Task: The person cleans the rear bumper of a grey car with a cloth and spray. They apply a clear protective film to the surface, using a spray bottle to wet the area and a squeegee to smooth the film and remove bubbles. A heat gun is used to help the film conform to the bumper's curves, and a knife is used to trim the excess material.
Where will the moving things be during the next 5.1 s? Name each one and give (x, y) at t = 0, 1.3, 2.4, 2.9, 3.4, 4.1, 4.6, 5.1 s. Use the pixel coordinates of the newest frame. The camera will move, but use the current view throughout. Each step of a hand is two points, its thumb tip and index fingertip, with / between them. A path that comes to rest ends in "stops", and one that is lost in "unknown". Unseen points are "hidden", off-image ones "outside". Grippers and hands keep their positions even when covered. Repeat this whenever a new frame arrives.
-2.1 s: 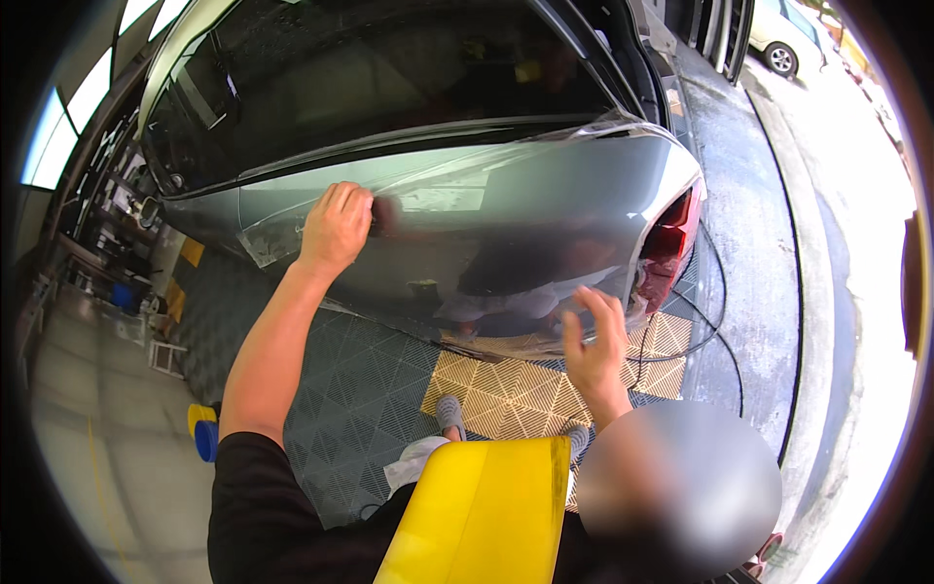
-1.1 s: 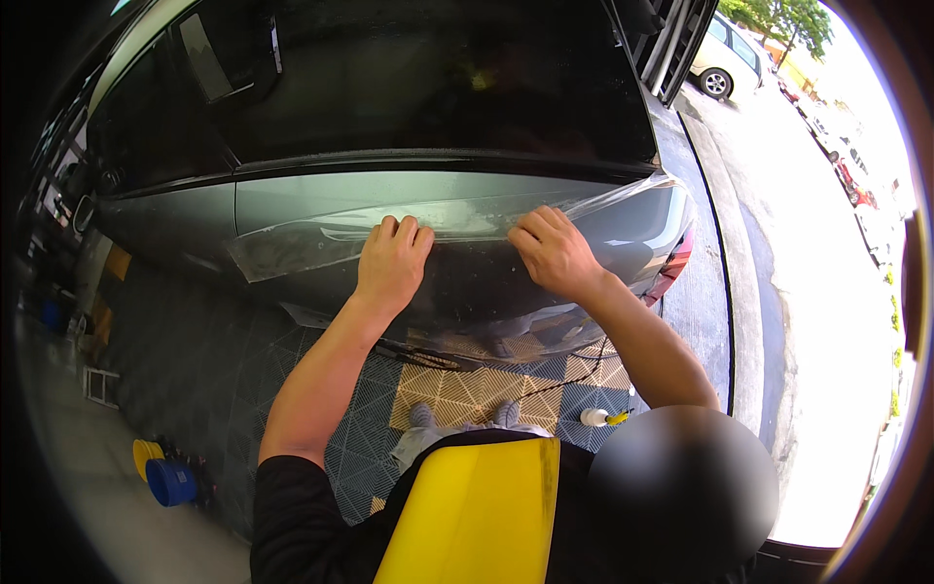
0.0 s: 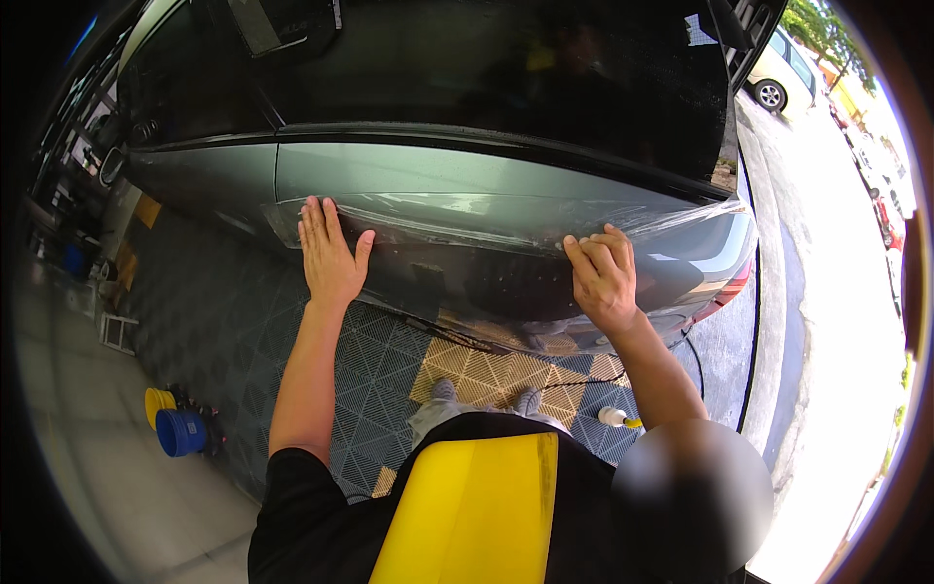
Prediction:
clear protective film: (489, 263) (439, 257) (610, 303) (574, 246) (564, 277) (601, 263) (556, 293) (610, 284)
yellow-handled spray wand with hose: hidden hidden hidden hidden hidden hidden (632, 184) (781, 212)
left hand: (398, 237)/(360, 197) (337, 242)/(325, 211) (540, 183)/(565, 169) (566, 124)/(572, 111) (531, 171)/(542, 161) (486, 212)/(493, 211) (470, 249)/(477, 231) (525, 254)/(536, 241)
right hand: (580, 259)/(573, 238) (611, 259)/(595, 244) (565, 270)/(574, 266) (404, 556)/(403, 552) (515, 506)/(517, 506) (722, 251)/(724, 249) (643, 197)/(644, 189) (788, 232)/(771, 204)

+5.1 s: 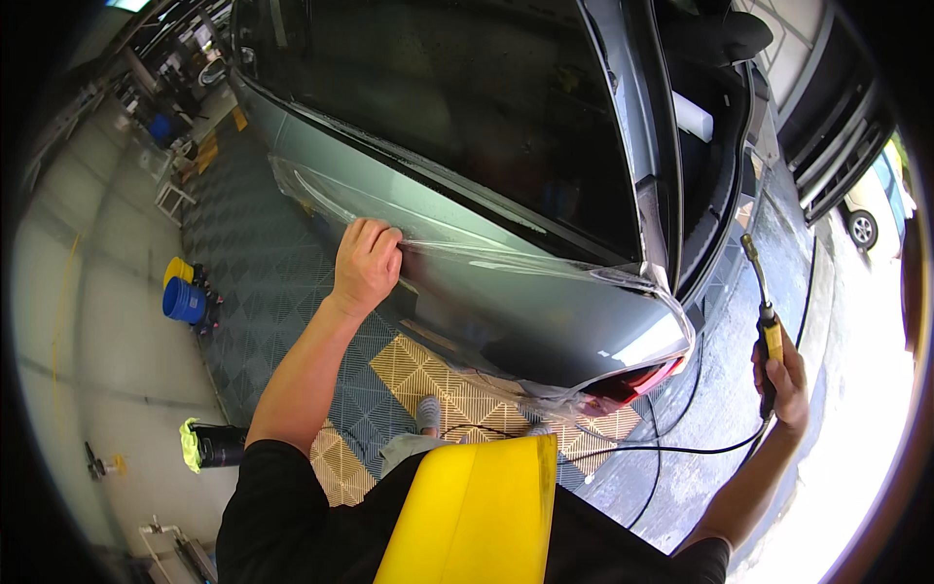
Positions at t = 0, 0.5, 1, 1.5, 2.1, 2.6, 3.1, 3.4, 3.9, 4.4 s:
clear protective film: (482, 314) (423, 286) (376, 274) (447, 287) (392, 260) (390, 258) (358, 239) (359, 230) (396, 260) (393, 251)
yellow-handled spray wand with hose: (769, 328) (632, 307) (572, 378) (624, 274) (557, 306) (538, 216) (425, 186) (390, 158) (618, 340) (517, 259)
left hand: (392, 246)/(397, 236) (425, 249)/(424, 238) (464, 300)/(501, 309) (400, 231)/(406, 215) (377, 219)/(380, 209) (375, 218)/(374, 204) (368, 173)/(369, 134) (348, 144)/(337, 115) (432, 233)/(435, 182) (320, 175)/(316, 150)
right hand: (763, 359)/(762, 314) (624, 365)/(623, 289) (595, 412)/(573, 359) (635, 308)/(629, 255) (560, 325)/(578, 277) (529, 252)/(541, 215) (408, 189)/(448, 169) (366, 171)/(411, 154) (606, 365)/(629, 327) (498, 276)/(537, 252)

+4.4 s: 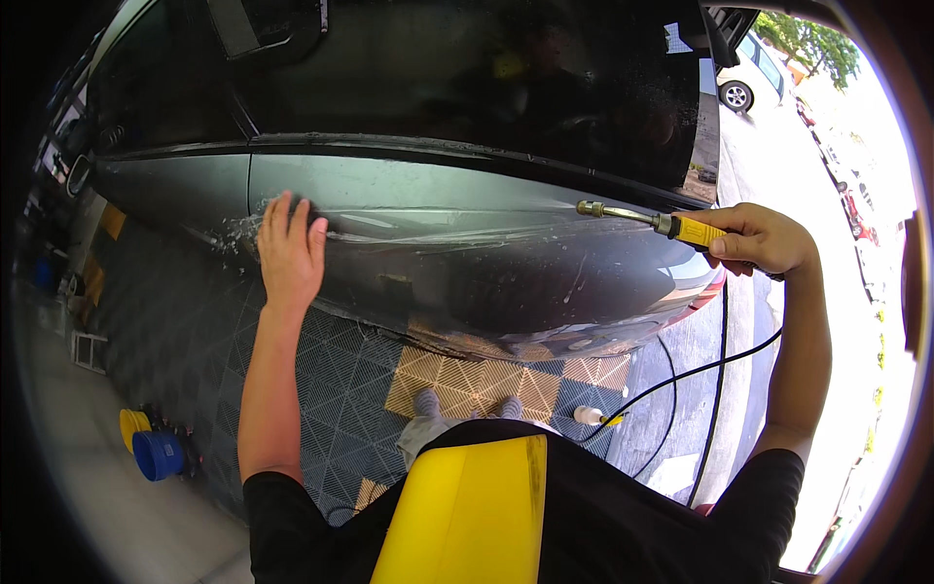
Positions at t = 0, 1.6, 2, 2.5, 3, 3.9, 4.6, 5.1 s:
clear protective film: (474, 277) (494, 283) (459, 275) (462, 272) (484, 278) (526, 285) (542, 285) (512, 281)
yellow-handled spray wand with hose: (690, 231) (714, 284) (685, 254) (651, 238) (702, 235) (704, 249) (733, 252) (682, 239)
left hand: (337, 228)/(315, 199) (402, 254)/(405, 245) (301, 250)/(309, 253) (303, 236)/(309, 243) (373, 223)/(377, 222) (479, 225)/(492, 210) (502, 245)/(504, 234) (493, 271)/(492, 243)
right hand: (708, 245)/(683, 222) (734, 301)/(703, 264) (707, 277)/(670, 237) (670, 264)/(631, 218) (717, 270)/(679, 224) (725, 273)/(688, 227) (746, 271)/(720, 239) (700, 261)/(664, 223)

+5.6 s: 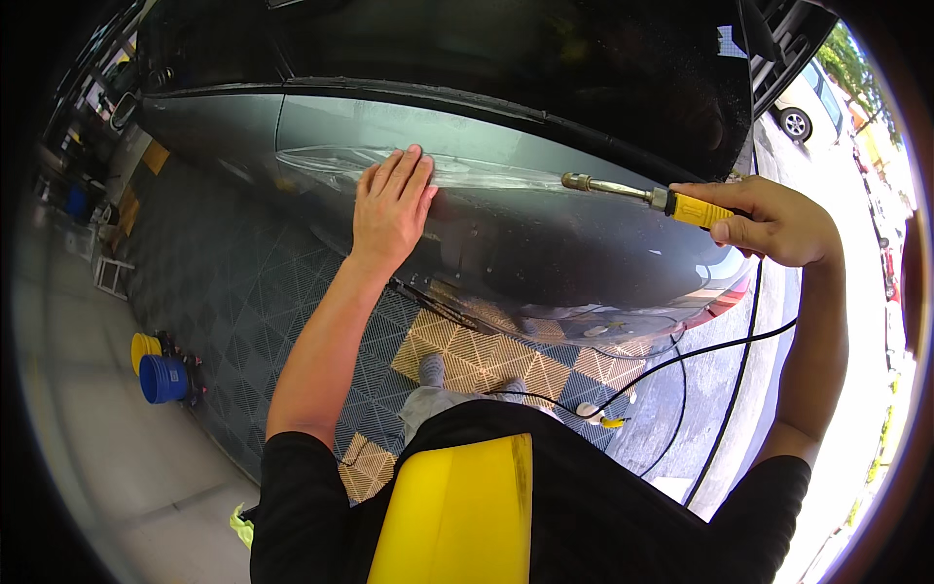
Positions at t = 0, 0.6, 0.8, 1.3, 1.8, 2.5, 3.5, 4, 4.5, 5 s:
clear protective film: (489, 241) (477, 238) (478, 238) (485, 234) (489, 230) (480, 231) (461, 218) (471, 203) (511, 216) (515, 225)
yellow-handled spray wand with hose: (692, 210) (723, 228) (740, 224) (755, 236) (691, 221) (685, 221) (649, 185) (674, 453) (490, 425) (562, 460)
left hand: (443, 187)/(440, 162) (456, 221)/(461, 209) (457, 223)/(464, 209) (581, 223)/(589, 202) (457, 209)/(466, 196) (462, 223)/(470, 206) (393, 189)/(400, 180) (395, 98)/(401, 100) (376, 90)/(370, 89) (396, 73)/(394, 69)
right hand: (710, 234)/(676, 191) (713, 240)/(682, 203) (726, 234)/(700, 200) (755, 240)/(729, 204) (701, 229)/(671, 189) (668, 197)/(639, 172) (632, 162)/(604, 133) (605, 476)/(630, 406) (490, 450)/(506, 429) (515, 413)/(554, 387)

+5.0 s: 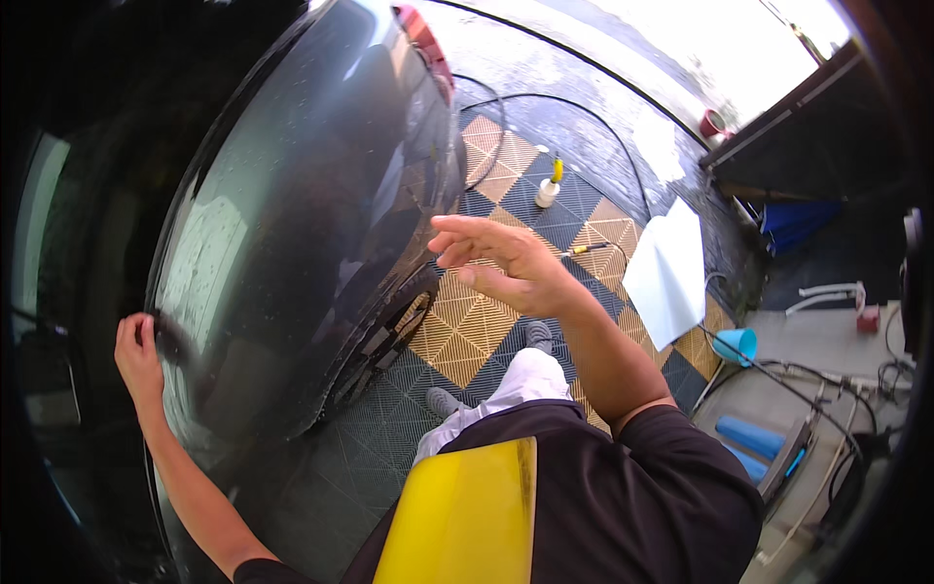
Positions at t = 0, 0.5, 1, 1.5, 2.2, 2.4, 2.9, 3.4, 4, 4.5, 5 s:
clear protective film: (306, 234) (283, 214) (244, 299) (283, 247) (275, 268) (272, 252) (291, 219) (247, 282) (227, 291) (236, 281) (240, 282)
white spray bottle with yellow trigger: (549, 187) (549, 187) (550, 197) (578, 235) (414, 418) (474, 320) (512, 275) (509, 295) (506, 319) stops
yellow squeegee: (463, 512) (463, 512) (463, 512) (463, 512) (463, 512) (463, 512) (463, 512) (317, 398) (287, 258) (320, 142) (363, 72)
left hand: (145, 315)/(144, 317) (129, 340)/(124, 348) (105, 392)/(106, 394) (154, 307)/(151, 315) (157, 301)/(154, 303) (153, 324)/(149, 328) (140, 324)/(135, 331) (156, 301)/(153, 303) (158, 311)/(157, 314) (160, 298)/(159, 301) (161, 298)/(161, 300)
right hand: (471, 271)/(449, 221) (559, 199)/(571, 197) (556, 201)/(565, 196) (563, 170)/(566, 139) (372, 395)/(341, 326) (464, 305)/(464, 281) (495, 277)/(497, 267) (257, 404)/(209, 362) (275, 262)/(263, 237) (280, 149)/(308, 118) (328, 74)/(354, 59)

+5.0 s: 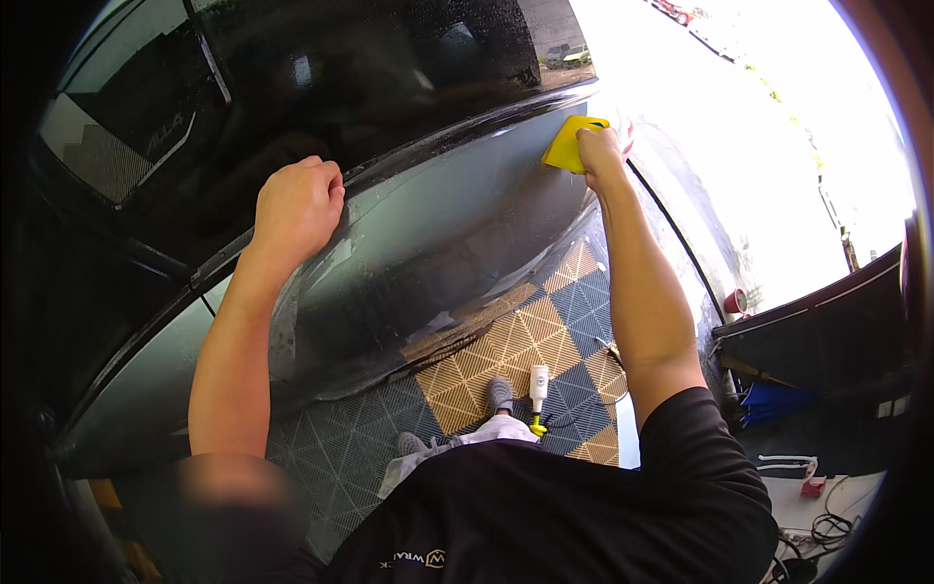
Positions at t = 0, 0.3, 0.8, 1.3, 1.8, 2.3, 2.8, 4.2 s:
clear protective film: (445, 234) (455, 231) (428, 236) (407, 258) (387, 255) (347, 292) (340, 297) (342, 261)
yellow squeegee: (574, 145) (338, 259) (528, 159) (552, 185) (570, 177) (359, 314) (308, 315) (338, 258)
left hand: (335, 188)/(330, 189) (330, 190)/(324, 190) (290, 238)/(285, 226) (246, 256)/(247, 256) (203, 306)/(204, 302) (210, 300)/(207, 299) (214, 296)/(207, 294) (211, 293)/(199, 291)
right hand: (571, 134)/(583, 135) (359, 245)/(385, 229) (529, 148)/(545, 144) (540, 174)/(555, 169) (566, 165)/(575, 155) (313, 330)/(339, 319) (275, 332)/(296, 316) (267, 328)/(250, 310)

